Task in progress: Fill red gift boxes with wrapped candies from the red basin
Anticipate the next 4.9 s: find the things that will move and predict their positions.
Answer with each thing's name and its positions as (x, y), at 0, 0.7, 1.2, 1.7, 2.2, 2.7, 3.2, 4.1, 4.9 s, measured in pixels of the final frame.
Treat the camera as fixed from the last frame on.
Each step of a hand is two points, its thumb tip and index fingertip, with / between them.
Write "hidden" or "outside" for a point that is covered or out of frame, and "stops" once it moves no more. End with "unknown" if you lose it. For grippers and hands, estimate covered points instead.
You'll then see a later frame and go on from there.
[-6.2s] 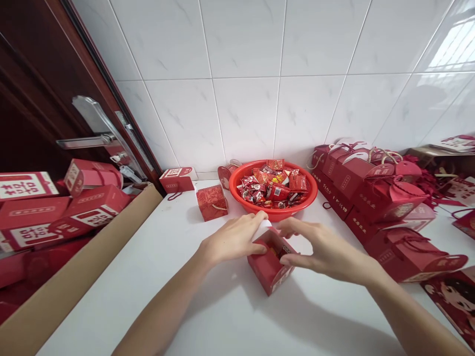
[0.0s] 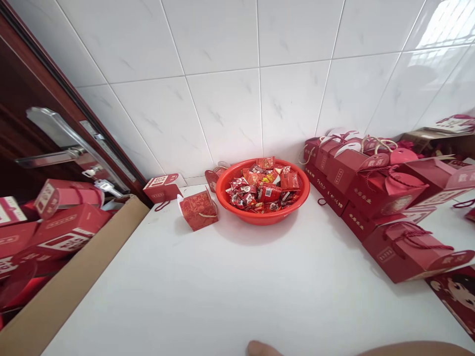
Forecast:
red gift box with rounded flaps and cord handle: hidden hidden (217, 246) (235, 260) (258, 263) (252, 272) (250, 271) (264, 256) (263, 253)

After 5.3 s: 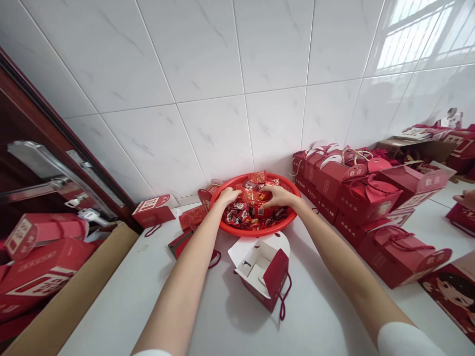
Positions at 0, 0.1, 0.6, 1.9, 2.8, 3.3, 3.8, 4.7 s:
gold and white wrapped candies: hidden hidden hidden (270, 185) (265, 184) (261, 187) stops
left hand: (240, 192)/(237, 194) (240, 195)/(237, 196) (248, 208)/(243, 202) (249, 192)/(244, 193) (252, 195)/(253, 190) (251, 195)/(252, 185) (257, 196)/(256, 190) (254, 189)/(256, 191)
right hand: (260, 208)/(257, 193) (260, 209)/(259, 199) (265, 195)/(266, 196) (269, 185)/(269, 186) (266, 183)/(270, 182) (263, 188)/(263, 183) (263, 188)/(262, 190) (261, 193)/(262, 191)

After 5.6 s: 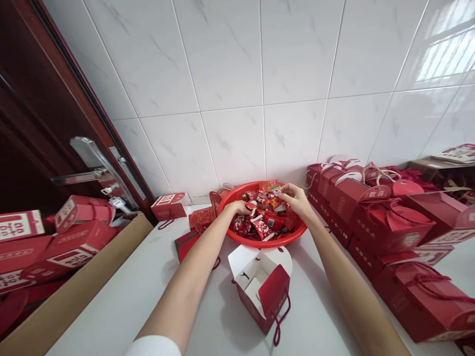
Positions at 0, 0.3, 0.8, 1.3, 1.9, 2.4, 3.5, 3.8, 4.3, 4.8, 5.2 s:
gold and white wrapped candies: (278, 192) (276, 191) (278, 191) (276, 190) (279, 191) (271, 188) (262, 197) stops
left hand: (249, 217)/(249, 214) (247, 218)/(247, 211) (248, 213)/(248, 210) (245, 191)/(246, 197) (257, 194)/(244, 194) (249, 200)/(244, 197) (256, 203)/(255, 195) (256, 208)/(256, 195) (252, 207)/(259, 203) (256, 217)/(262, 211) (238, 204)/(247, 198)
right hand: (277, 194)/(280, 194) (277, 194)/(280, 194) (277, 193)/(280, 194) (277, 193)/(280, 194) (279, 192)/(282, 192) (273, 192)/(275, 193) (260, 200)/(265, 200) (262, 199)/(266, 199) stops

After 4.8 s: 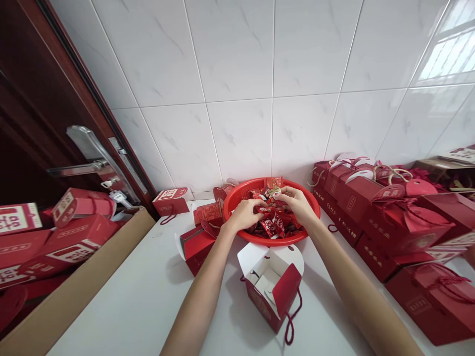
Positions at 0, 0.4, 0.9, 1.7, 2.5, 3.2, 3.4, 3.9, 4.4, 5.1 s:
left hand: (262, 214)/(269, 207) (244, 200)/(254, 194) (251, 218)/(255, 204) (255, 199)/(253, 191) (249, 219)/(252, 214) (251, 206)/(255, 202) (254, 198)/(254, 194) (265, 197)/(261, 192) (262, 197)/(259, 197) (254, 192)/(252, 197)

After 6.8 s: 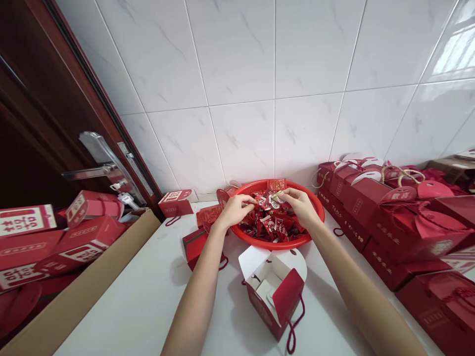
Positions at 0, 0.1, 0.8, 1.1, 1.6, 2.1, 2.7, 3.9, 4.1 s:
gold and white wrapped candies: (275, 200) (276, 199) (277, 198) (284, 205) (277, 254) (268, 253) hidden hidden hidden
dark red wrapped candies: (258, 204) (261, 203) (265, 202) (268, 208) (264, 236) hidden hidden hidden hidden
left hand: (254, 207)/(259, 207) (257, 204)/(259, 204) (263, 207)/(263, 202) (266, 212)/(270, 201) (262, 241)/(264, 240) (252, 243)/(260, 236) (256, 233)/(262, 232) (267, 275)/(267, 253) (262, 320)/(268, 276)
right hand: (277, 193)/(281, 199) (278, 192)/(282, 197) (277, 191)/(280, 196) (282, 198)/(285, 203) (275, 246)/(275, 254) (270, 250)/(271, 258) (281, 262)/(275, 265) (303, 294)/(304, 296) (314, 305)/(317, 313)

